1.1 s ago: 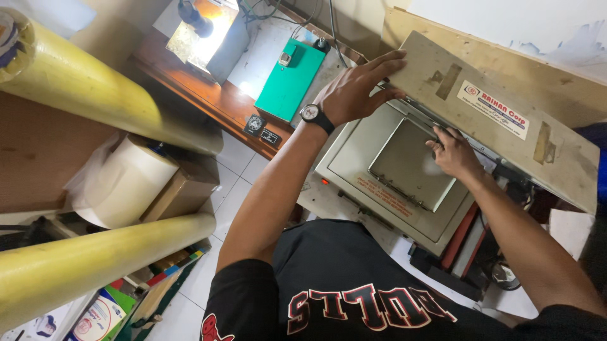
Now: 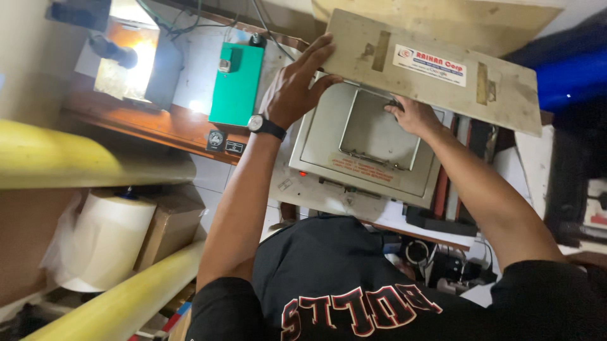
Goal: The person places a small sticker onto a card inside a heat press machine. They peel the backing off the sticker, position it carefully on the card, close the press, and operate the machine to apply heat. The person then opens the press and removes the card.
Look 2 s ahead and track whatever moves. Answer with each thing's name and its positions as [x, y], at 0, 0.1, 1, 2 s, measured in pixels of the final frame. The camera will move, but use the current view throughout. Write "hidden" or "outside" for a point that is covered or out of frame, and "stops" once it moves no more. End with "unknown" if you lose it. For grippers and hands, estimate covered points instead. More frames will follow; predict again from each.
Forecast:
beige metal press lid with label: [432, 70] [427, 70] [425, 75] [418, 72]

